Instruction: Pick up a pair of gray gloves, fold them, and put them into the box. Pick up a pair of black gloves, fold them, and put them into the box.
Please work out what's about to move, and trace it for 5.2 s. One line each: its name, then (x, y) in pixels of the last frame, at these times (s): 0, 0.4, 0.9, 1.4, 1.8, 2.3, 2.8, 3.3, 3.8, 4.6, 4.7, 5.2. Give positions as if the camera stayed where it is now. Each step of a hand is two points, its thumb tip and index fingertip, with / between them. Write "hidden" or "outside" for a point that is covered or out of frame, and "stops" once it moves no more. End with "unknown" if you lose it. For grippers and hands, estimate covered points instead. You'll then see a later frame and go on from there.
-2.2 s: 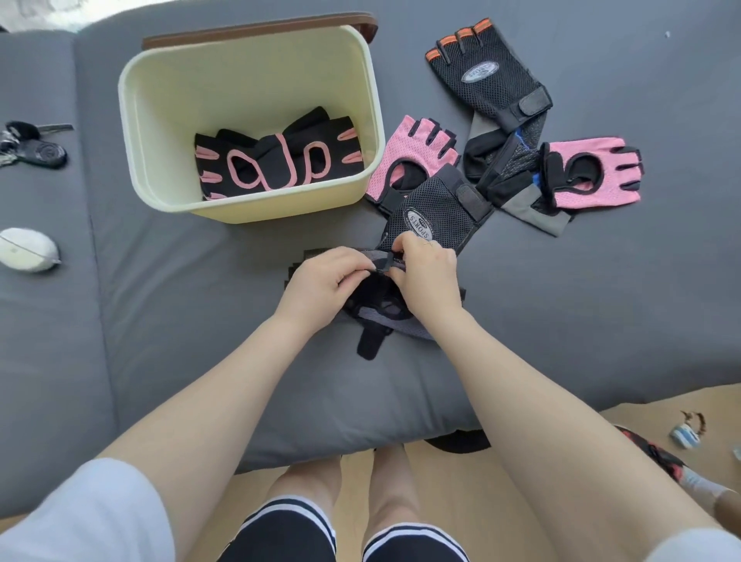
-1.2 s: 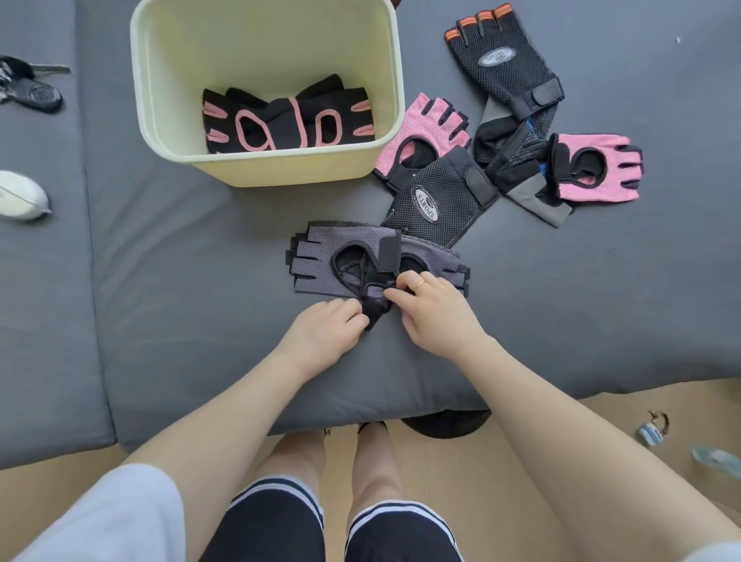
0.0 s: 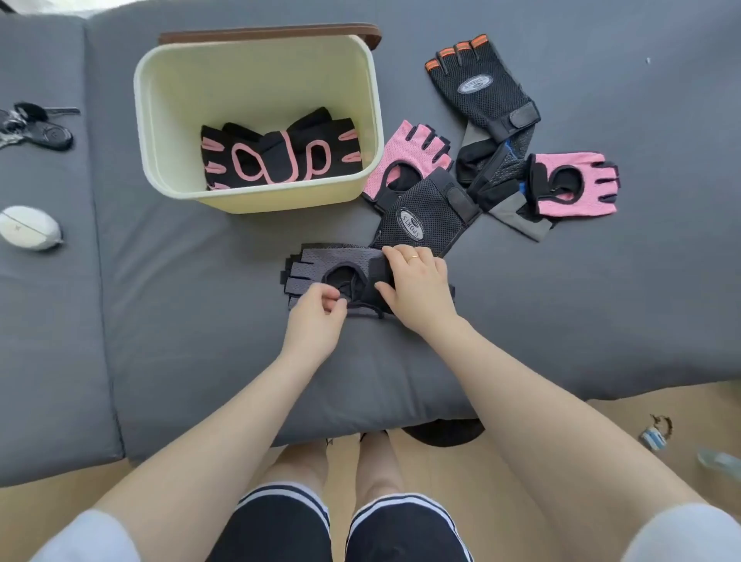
pair of gray fingerless gloves: (366, 278) (365, 298) (274, 187) (231, 124) (278, 146) stops
black glove with orange fingertips: (425, 216) (425, 216) (425, 216) (425, 216) (425, 216) (425, 216) (419, 225) (397, 217) (437, 198) (459, 83) (459, 80) (474, 143)
black glove with orange fingertips: (482, 88) (482, 88) (482, 88) (482, 88) (482, 88) (482, 88) (482, 88) (482, 88) (482, 88) (484, 83) (483, 87) (517, 122)
left hand: (346, 298)/(340, 293) (353, 309)/(351, 307) (235, 214)/(191, 198) (183, 123)/(208, 136) (253, 179)/(283, 141) (307, 134)/(330, 126) (366, 241)/(393, 221) (378, 239)/(394, 211) (428, 197)/(428, 159) (445, 58)/(467, 40) (446, 54)/(465, 37) (459, 146)/(496, 118)
right hand: (378, 280)/(386, 246) (383, 279)/(382, 270) (313, 147)/(290, 124) (289, 119)/(283, 90) (324, 177)/(301, 143) (419, 113)/(403, 119) (451, 222)/(462, 227) (440, 232)/(448, 220) (447, 187)/(451, 167) (512, 123)/(507, 110) (503, 131)/(505, 110) (517, 150)/(533, 131)

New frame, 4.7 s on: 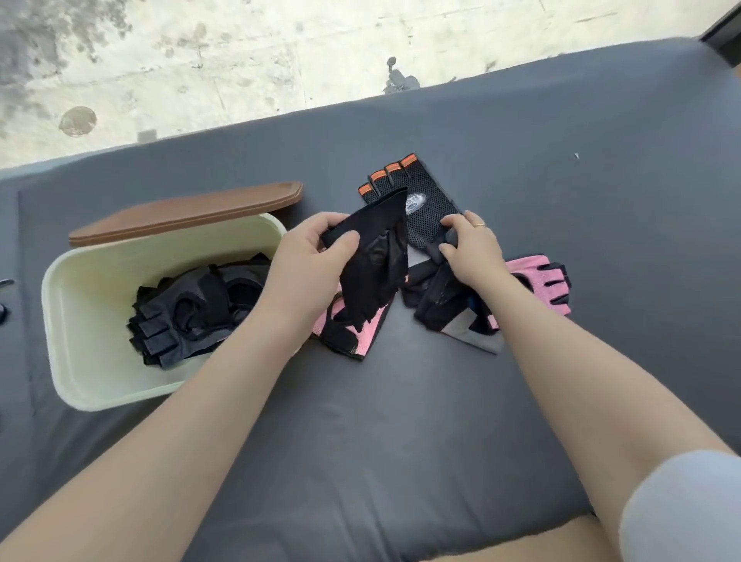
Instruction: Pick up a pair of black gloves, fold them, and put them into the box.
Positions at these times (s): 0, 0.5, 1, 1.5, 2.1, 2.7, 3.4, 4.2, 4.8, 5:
black glove with orange fingertips: (372, 257) (386, 322) (185, 437) (204, 422) (199, 433) (194, 437) (192, 438) (195, 436) (241, 461) (241, 451)
black glove with orange fingertips: (419, 203) (447, 264) (346, 404) (319, 424) (318, 463) (323, 460) (311, 470) (324, 458) stops
left hand: (355, 235)/(368, 225) (377, 335)/(402, 325) (169, 527)/(186, 481) (195, 530)/(207, 477) (227, 481)/(213, 435) (218, 499)/(262, 462) (223, 496)/(262, 455) (217, 501)/(214, 486) (242, 552)/(249, 538) (257, 528)/(255, 515)
right hand: (444, 246)/(444, 222) (450, 296)/(463, 275) (332, 490)/(355, 445) (304, 483)/(300, 457) (283, 497)/(272, 461) (273, 487)/(275, 468) outside (297, 480)/(300, 461) (287, 469)/(289, 468) (287, 473)/(288, 457)

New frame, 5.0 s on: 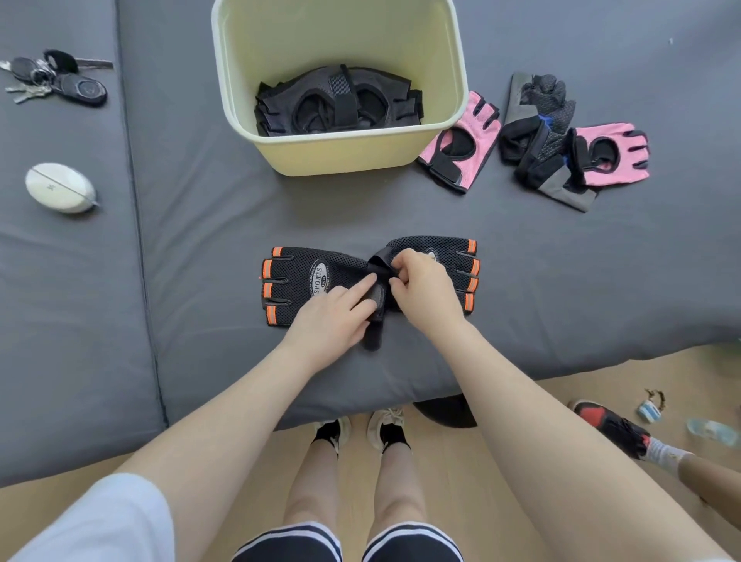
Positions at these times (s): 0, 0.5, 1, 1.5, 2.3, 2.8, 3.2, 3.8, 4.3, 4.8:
black glove with orange fingertips: (322, 285) (317, 264) (319, 257) (320, 256) (319, 256) (331, 265) (301, 87) (304, 79) (293, 88) (290, 98)
black glove with orange fingertips: (431, 269) (427, 261) (430, 262) (430, 262) (434, 262) (436, 268) (416, 100) (426, 105) (390, 98) (391, 94)
left hand: (354, 333)/(356, 319) (341, 322)/(352, 274) (347, 303)/(358, 260) (348, 303)/(366, 285) (363, 254)/(361, 205) (323, 265)/(318, 250) (272, 65)/(278, 47) (279, 94)/(232, 22) (331, 113)/(328, 69) (332, 123)/(329, 73)
right hand: (398, 275)/(395, 265) (411, 290)/(388, 274) (402, 321)/(384, 286) (384, 278)/(388, 284) (378, 272)/(394, 210) (377, 270)/(388, 255) (381, 90)/(389, 56) (371, 117)/(351, 69) (410, 67)/(401, 68) (395, 110)/(393, 71)

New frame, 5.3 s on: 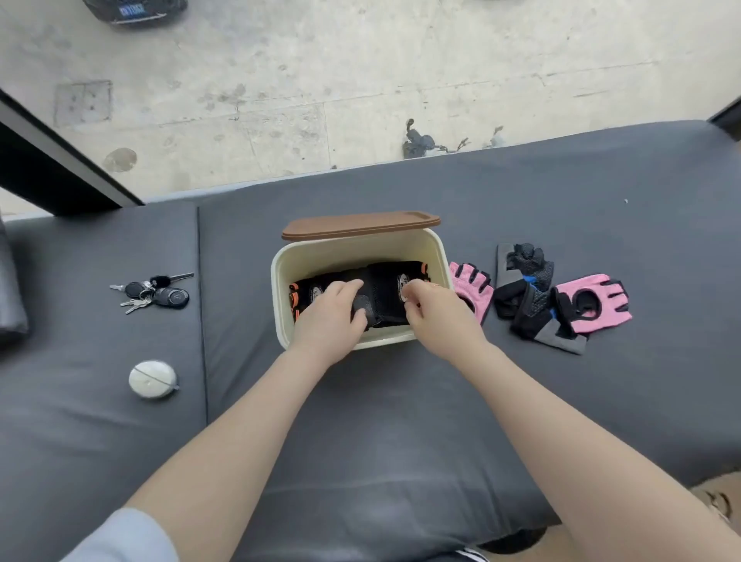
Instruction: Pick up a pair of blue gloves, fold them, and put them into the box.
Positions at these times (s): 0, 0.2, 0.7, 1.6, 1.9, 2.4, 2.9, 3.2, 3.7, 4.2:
blue glove with black palm: (544, 321) (544, 321) (544, 321) (560, 330) (547, 340) (517, 401) (495, 395) (497, 381) (492, 348) (474, 384)
blue glove with black palm: (523, 273) (523, 273) (523, 273) (523, 273) (523, 273) (523, 273) (523, 273) (523, 273) (519, 279) (542, 370)
left hand: (361, 304)/(360, 274) (397, 330)/(405, 300) (508, 358)/(516, 338) (541, 324)/(544, 323) (545, 339)/(559, 333) (496, 408)/(508, 379) (492, 384)/(514, 399) (487, 367)/(505, 366) (482, 342)/(497, 331) (468, 374)/(482, 364)
right hand: (413, 298)/(404, 289) (467, 340)/(454, 330) (559, 368)/(557, 356) (620, 346)/(611, 330) (577, 325)/(572, 301) (537, 371)/(548, 380) (498, 416)/(503, 413) (528, 390)/(520, 386) (533, 332)/(526, 305) (555, 356)/(535, 338)

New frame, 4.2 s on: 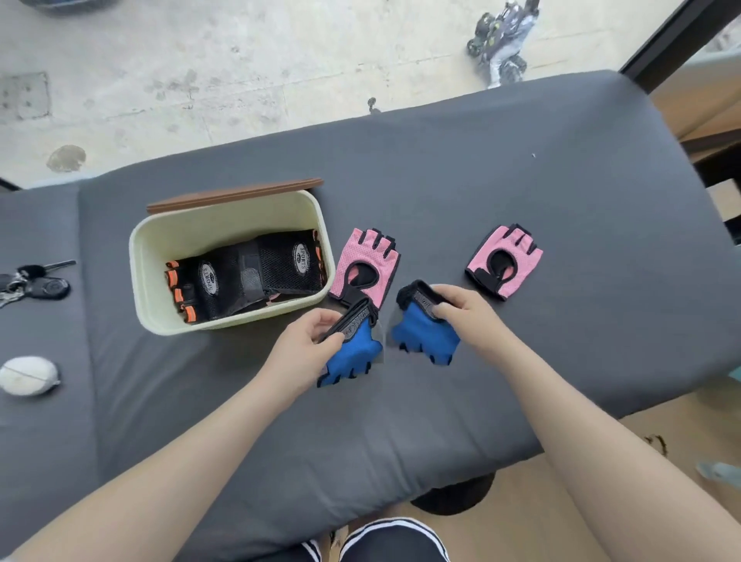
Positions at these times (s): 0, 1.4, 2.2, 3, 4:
blue glove with black palm: (351, 345) (161, 510) (142, 543) (79, 515) (113, 553)
blue glove with black palm: (424, 326) (197, 431) (174, 448) (115, 450) (181, 481)
left hand: (341, 336)/(350, 324) (139, 472)/(156, 461) (110, 482)/(116, 500) (45, 465)/(44, 482) (94, 510)/(73, 540)
right hand: (436, 310)/(412, 293) (166, 498)/(148, 454) (144, 528)/(127, 497) outside (159, 502)/(163, 518)

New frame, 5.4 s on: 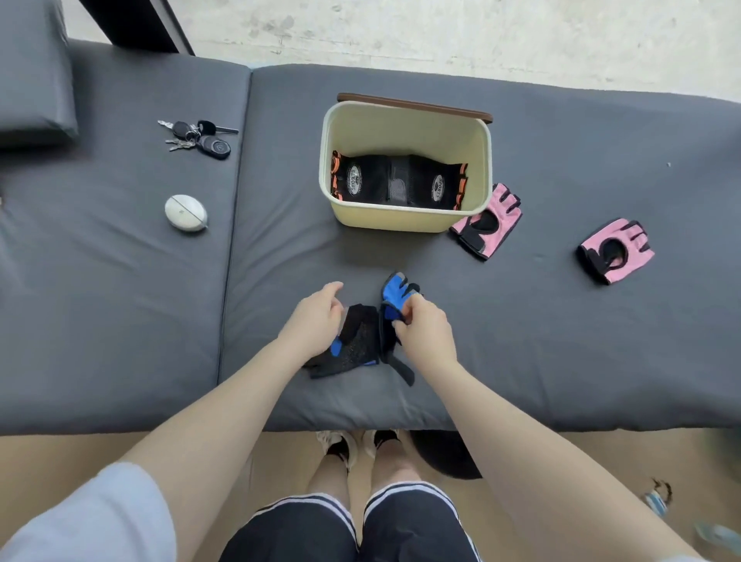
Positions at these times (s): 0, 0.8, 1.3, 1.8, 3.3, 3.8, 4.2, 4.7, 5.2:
blue glove with black palm: (347, 342) (343, 330) (329, 361) (330, 344) (320, 314) (325, 311) stops
blue glove with black palm: (397, 306) (392, 306) (387, 306) (389, 302) (392, 289) (392, 282) (386, 275) stops
left hand: (334, 306)/(338, 285) (326, 329)/(343, 326) (341, 324)/(349, 327) (356, 309)/(340, 304) (352, 337)/(351, 341) (359, 329)/(359, 324) (364, 324)/(357, 299) (362, 317)/(357, 303) (353, 319)/(351, 290)
right hand: (401, 317)/(405, 316) (387, 315)/(393, 317) (365, 316)/(371, 315) (365, 324)/(367, 324) (380, 317)/(376, 305) (382, 310)/(389, 316) (383, 343)/(373, 317) (378, 316)/(376, 313) (370, 302)/(376, 301)

